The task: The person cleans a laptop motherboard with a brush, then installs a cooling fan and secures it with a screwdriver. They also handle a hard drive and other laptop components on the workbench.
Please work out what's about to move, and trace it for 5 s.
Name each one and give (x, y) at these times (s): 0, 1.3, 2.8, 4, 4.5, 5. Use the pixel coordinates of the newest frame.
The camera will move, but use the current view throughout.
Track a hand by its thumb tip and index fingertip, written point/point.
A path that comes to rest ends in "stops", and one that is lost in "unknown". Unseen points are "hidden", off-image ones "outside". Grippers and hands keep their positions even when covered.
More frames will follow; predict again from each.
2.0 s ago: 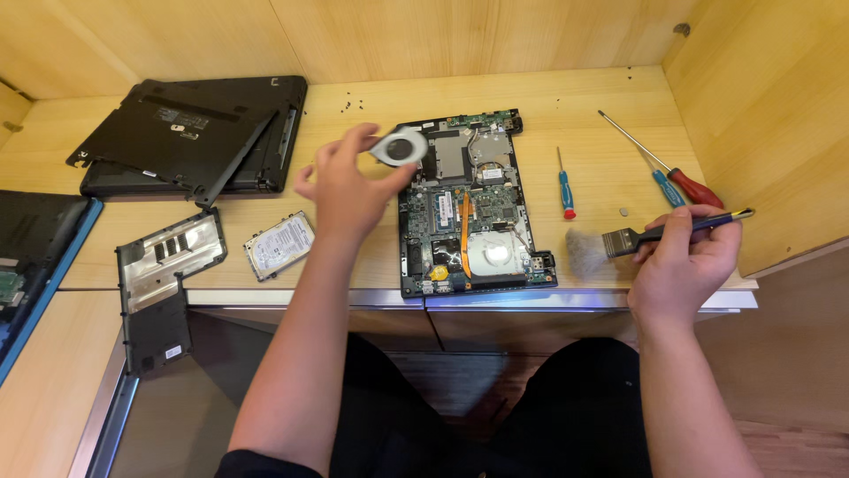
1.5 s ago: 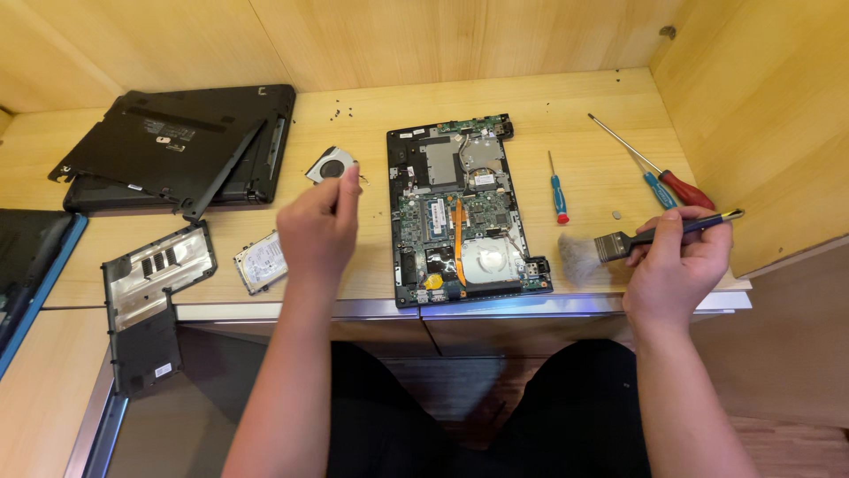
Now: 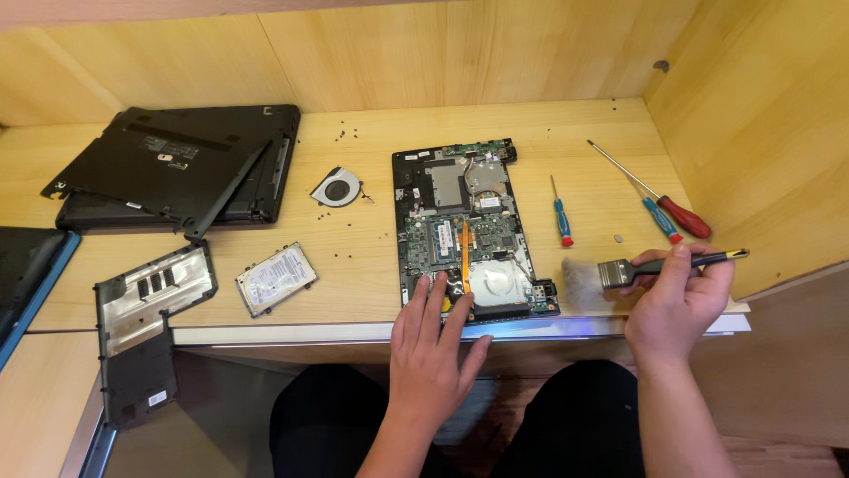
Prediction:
black-handled cleaning brush: (645, 268) (535, 284) (491, 267) (638, 245) (617, 240) (632, 243)
laptop chassis with motherboard: (467, 231) (467, 231) (467, 231) (478, 242) (494, 235) (493, 237)
left hand: (488, 335)/(471, 298) (491, 339)/(461, 313) (490, 343)/(464, 323) (510, 323)/(462, 279) (509, 307)/(470, 245) (482, 324)/(455, 243)
right hand: (683, 247)/(689, 253) (545, 274)/(550, 266) (484, 288)/(477, 269) (653, 233)/(656, 238) (613, 229)/(624, 230) (638, 234)/(646, 240)

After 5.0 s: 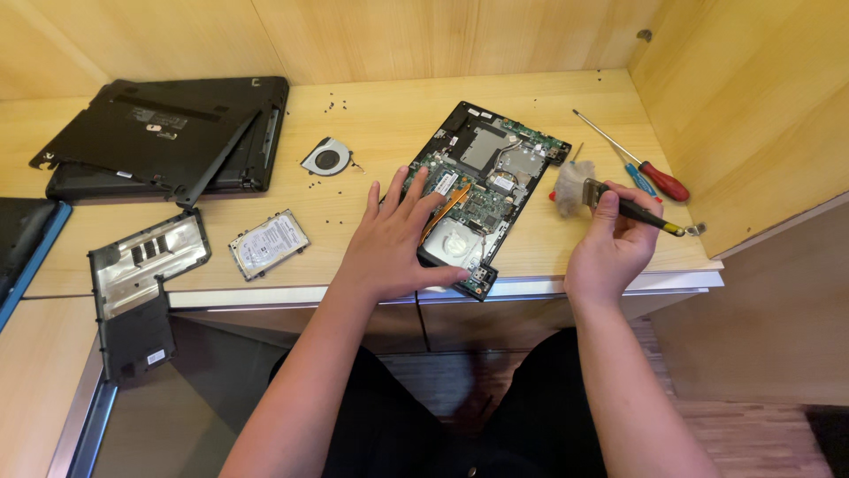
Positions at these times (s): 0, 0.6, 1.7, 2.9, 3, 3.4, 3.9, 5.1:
black-handled cleaning brush: (613, 200) (471, 240) (578, 208) (554, 201) (547, 203) (550, 205) (550, 209) (574, 229)
left hand: (468, 280)/(443, 203) (468, 300)/(427, 201) (465, 301)/(432, 203) (464, 292)/(423, 201) (464, 287)/(419, 199) (409, 253)/(414, 229) (391, 246)/(413, 229) (449, 306)/(447, 258)
right hand: (618, 192)/(626, 198) (459, 244)/(462, 238) (595, 188)/(589, 195) (545, 201)/(550, 200) (539, 201)/(542, 199) (543, 204)/(545, 204) (541, 206)/(543, 205) (569, 219)/(568, 221)

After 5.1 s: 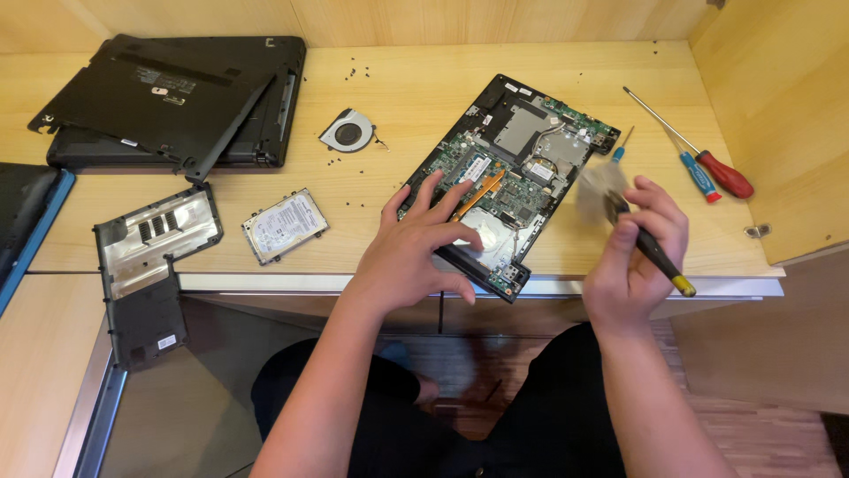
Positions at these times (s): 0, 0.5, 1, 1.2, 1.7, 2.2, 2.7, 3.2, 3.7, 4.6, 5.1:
black-handled cleaning brush: (631, 228) (472, 258) (480, 243) (532, 211) (647, 196) (640, 206) stops
left hand: (478, 304)/(477, 251) (418, 214)/(429, 189) (417, 212)/(428, 195) (392, 201)/(415, 196) (380, 203)/(402, 184) (384, 211)/(395, 179) (388, 219)/(400, 181) (426, 243)/(435, 207) (436, 236)/(444, 213) (435, 233)/(440, 215) (468, 241)/(469, 215)
right hand: (627, 217)/(623, 218) (466, 269)/(469, 253) (462, 270)/(472, 257) (483, 232)/(509, 227) (625, 172)/(638, 156) (617, 184)/(620, 183) stops

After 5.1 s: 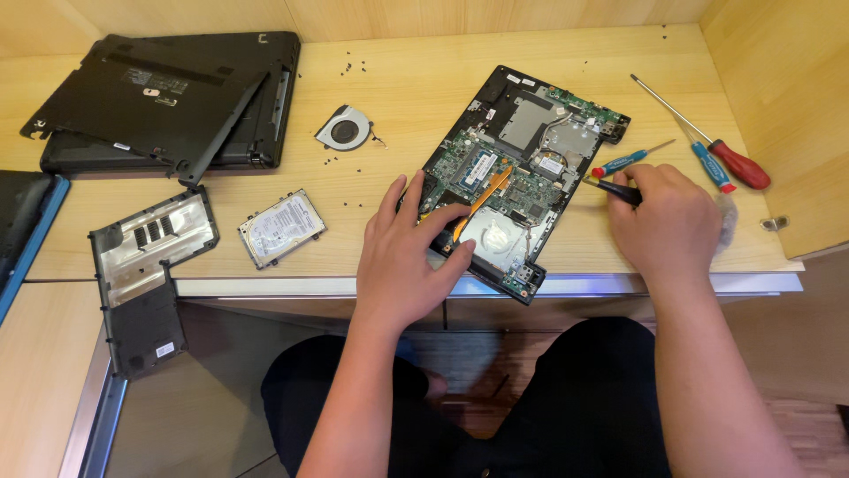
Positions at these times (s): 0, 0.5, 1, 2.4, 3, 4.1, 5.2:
left hand: (468, 243)/(469, 215) (470, 216)/(467, 209) (470, 215)/(466, 211) (486, 222)/(452, 176) (484, 223)/(447, 170) (483, 218)/(455, 176) (484, 223)/(453, 177)
right hand: (626, 182)/(626, 183) (620, 177)/(630, 190) (623, 177)/(632, 192) (617, 178)/(626, 178) (619, 175)/(627, 178) (624, 192)/(625, 187) (580, 192)/(607, 183)

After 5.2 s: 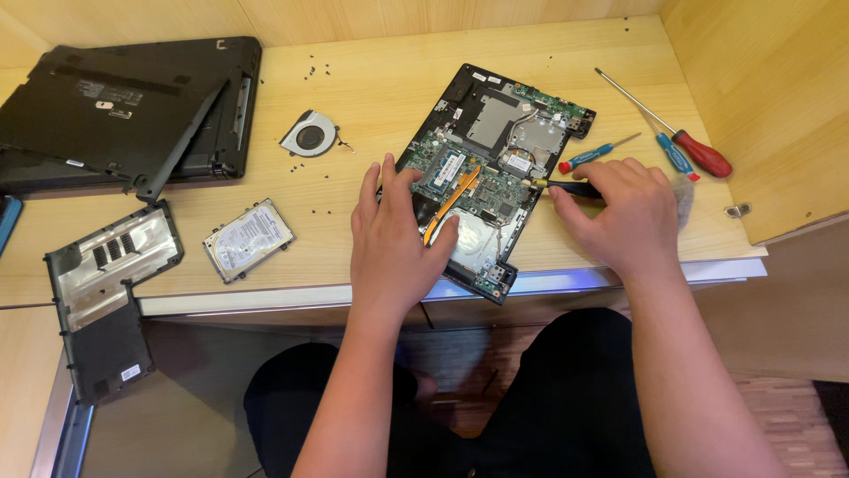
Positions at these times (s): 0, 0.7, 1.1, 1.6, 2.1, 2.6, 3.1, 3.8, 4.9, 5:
black-handled cleaning brush: (605, 194) (649, 187) (640, 181) (646, 175) (645, 170) (639, 173) stops
left hand: (452, 224)/(418, 179) (451, 221)/(423, 181) (451, 220)/(422, 181) (452, 225)/(421, 182) (520, 285)/(481, 214) (493, 281)/(477, 232) (374, 325)/(388, 320) (412, 332)/(407, 326) (455, 224)/(450, 211) (454, 226)/(450, 212)
right hand: (547, 189)/(574, 178) (603, 160)/(620, 165) (600, 158)/(615, 142) (605, 157)/(602, 145) (623, 174)/(601, 145) (617, 183)/(585, 155) (628, 183)/(598, 153) (618, 173)/(592, 150) (613, 189)/(592, 155) (612, 186)/(593, 153)

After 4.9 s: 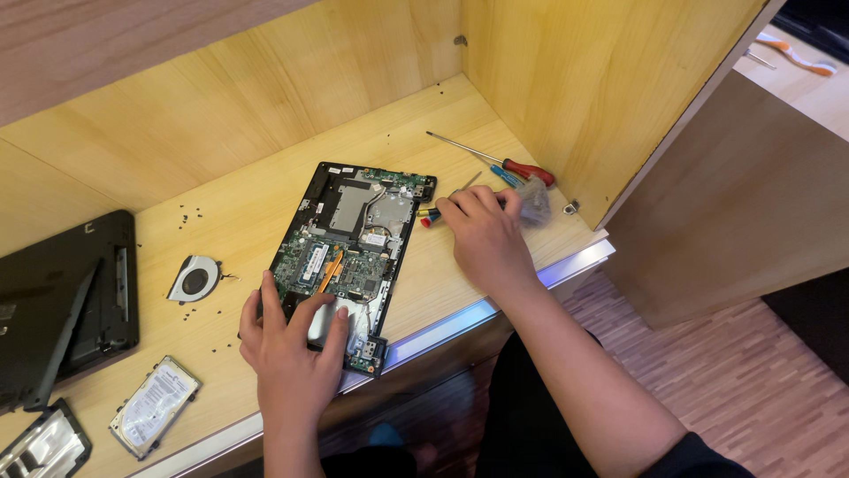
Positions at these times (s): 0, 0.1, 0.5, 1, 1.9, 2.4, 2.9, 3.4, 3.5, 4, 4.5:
silver laptop hard drive: (155, 406) (155, 406) (155, 406) (155, 406) (155, 406) (155, 406) (155, 406) (156, 407) (157, 408) (150, 407) (125, 428)
left hand: (343, 315)/(338, 303) (342, 317)/(338, 305) (340, 315)/(338, 303) (342, 316)/(337, 304) (342, 316)/(338, 304) (341, 315)/(337, 303) (214, 457)/(211, 451) (170, 424)/(112, 401) (170, 425)/(116, 403) (177, 391)/(113, 377) (214, 293)/(168, 265)
right hand: (471, 228)/(441, 209) (469, 227)/(440, 207) (471, 228)/(440, 209) (475, 229)/(440, 210) (463, 228)/(443, 217) (439, 222)/(447, 227) (437, 223)/(437, 219) (444, 219)/(442, 220) (441, 221)/(442, 218) (439, 221)/(441, 218) (432, 217)/(434, 210)

